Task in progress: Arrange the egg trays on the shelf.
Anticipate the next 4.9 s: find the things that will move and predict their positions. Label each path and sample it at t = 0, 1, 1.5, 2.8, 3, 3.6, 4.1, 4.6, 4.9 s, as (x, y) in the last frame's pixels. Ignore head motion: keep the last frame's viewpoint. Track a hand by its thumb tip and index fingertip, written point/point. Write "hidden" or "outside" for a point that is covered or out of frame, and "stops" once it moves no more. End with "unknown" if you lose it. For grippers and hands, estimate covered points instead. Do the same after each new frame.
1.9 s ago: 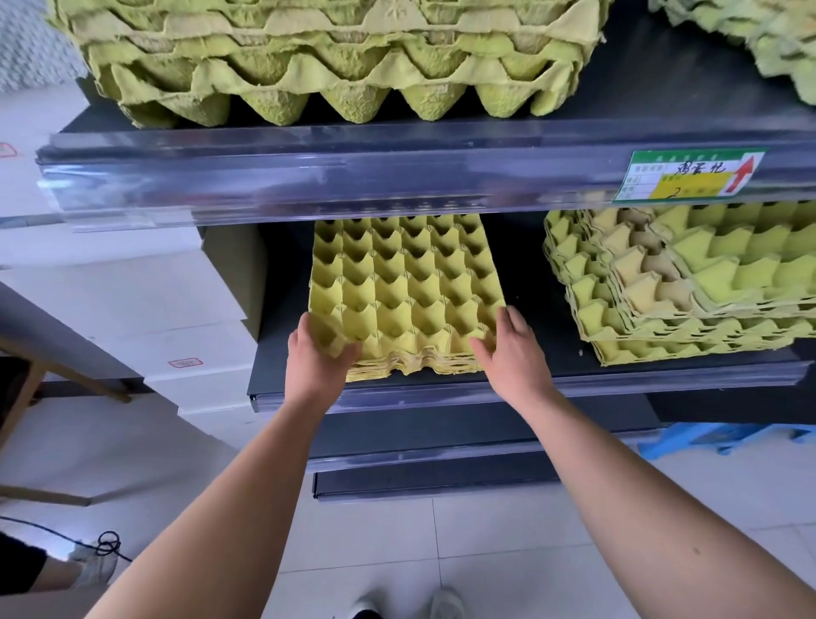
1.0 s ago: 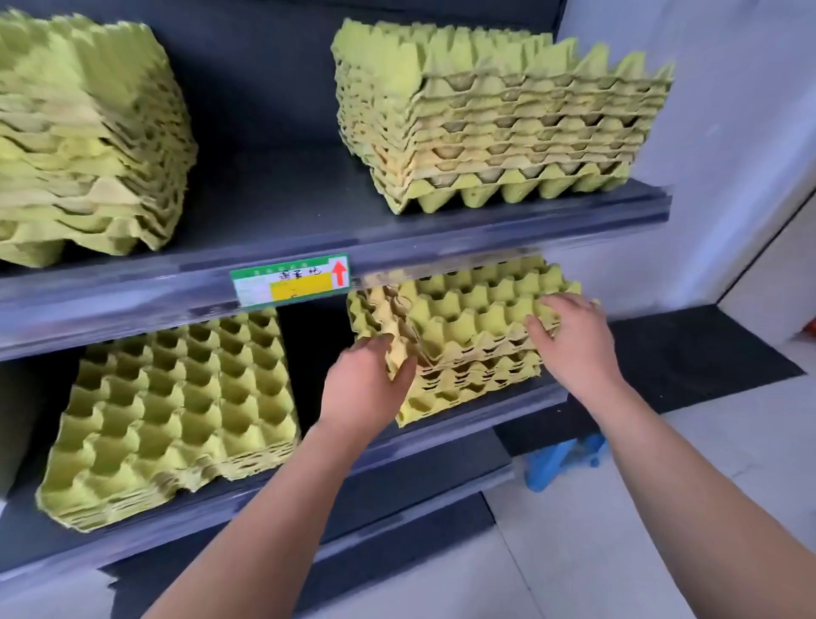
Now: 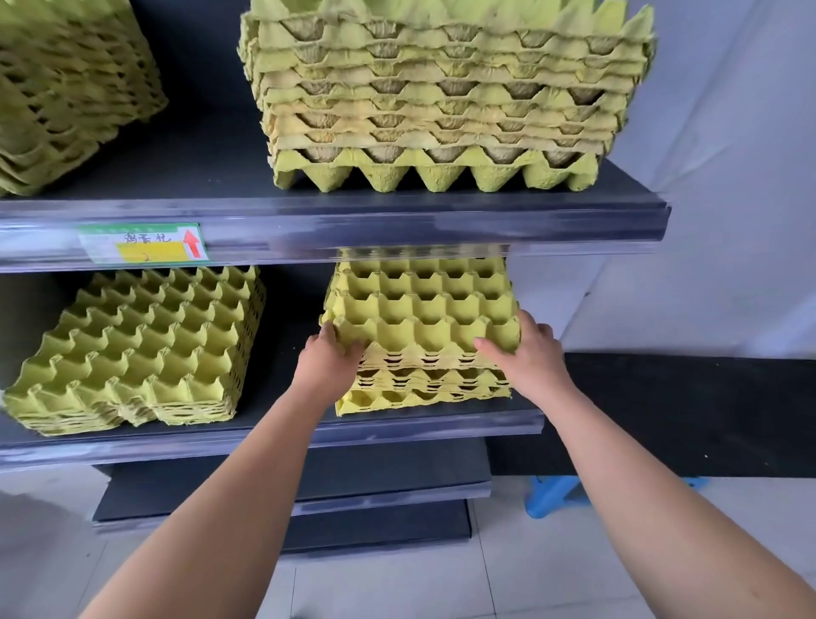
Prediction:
left hand: (362, 337)/(342, 335) (373, 332)/(326, 316) (362, 311)/(312, 342) (369, 326)/(358, 315) (348, 325)/(341, 293) (342, 325)/(331, 288) (336, 341)/(318, 305) (341, 328)/(345, 336) (347, 320)/(329, 320)
right hand: (475, 339)/(514, 313) (499, 338)/(505, 316) (497, 322)/(517, 304) (507, 325)/(534, 320) (499, 326)/(530, 321) (490, 338)/(527, 316) (480, 349)/(521, 331) (493, 329)/(516, 317) (492, 324)/(525, 311)

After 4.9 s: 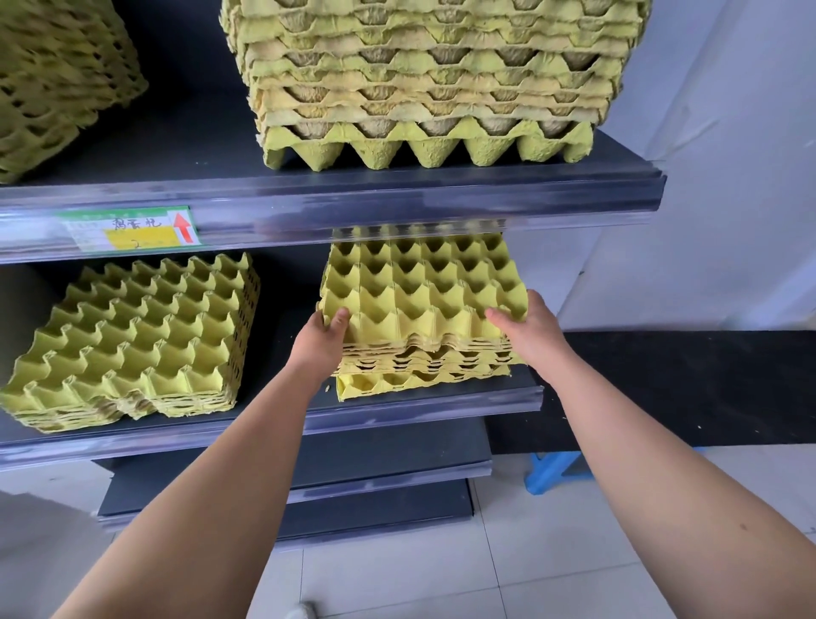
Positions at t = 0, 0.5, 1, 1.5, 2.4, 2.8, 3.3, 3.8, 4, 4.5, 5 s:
stack of yellow-green egg trays: (423, 291) (426, 287) (403, 298) (428, 307) (427, 302) (430, 296) (412, 288) (403, 301) (402, 303) (420, 301) (415, 304)
left hand: (345, 305)/(325, 306) (375, 293)/(345, 313) (428, 320)/(390, 327) (356, 289)/(361, 306) (366, 309)/(347, 303) (364, 313)/(348, 315) (338, 297)/(318, 296) (323, 318)/(304, 320) (320, 322)/(307, 320) (348, 330)/(332, 331) (346, 333)/(326, 343)
right hand: (490, 303)/(522, 289) (507, 299)/(514, 300) (484, 312)/(521, 307) (515, 287)/(532, 281) (508, 317)/(517, 320) (510, 315)/(513, 319) (498, 304)/(498, 304) (475, 319)/(488, 322) (474, 321)/(487, 321) (506, 312)/(507, 315) (490, 327)/(499, 326)

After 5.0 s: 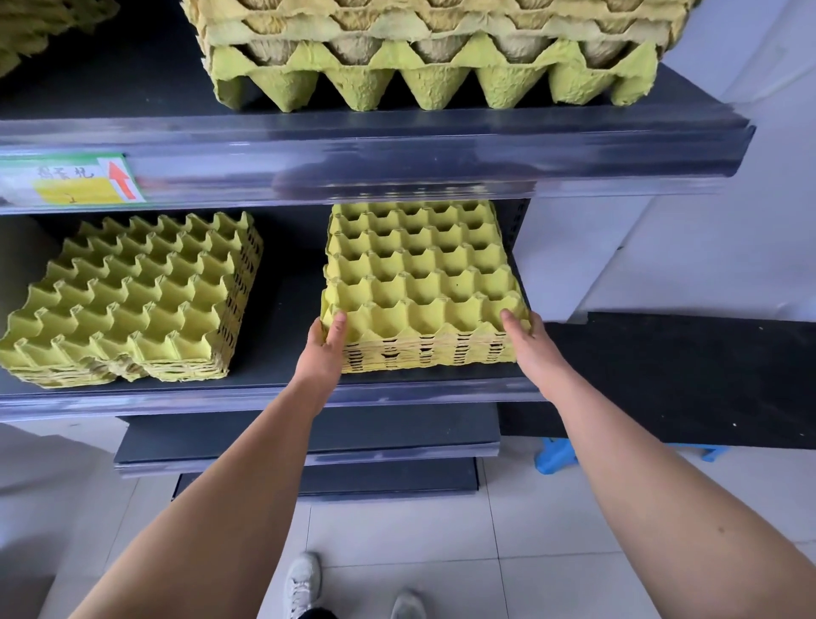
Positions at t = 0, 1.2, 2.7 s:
stack of yellow-green egg trays: (421, 278) (402, 284) (390, 294)
left hand: (341, 308)/(322, 315) (350, 295)/(333, 289) (276, 381)/(271, 342)
right hand: (504, 309)/(516, 307) (456, 295)/(485, 268) (440, 354)/(450, 344)

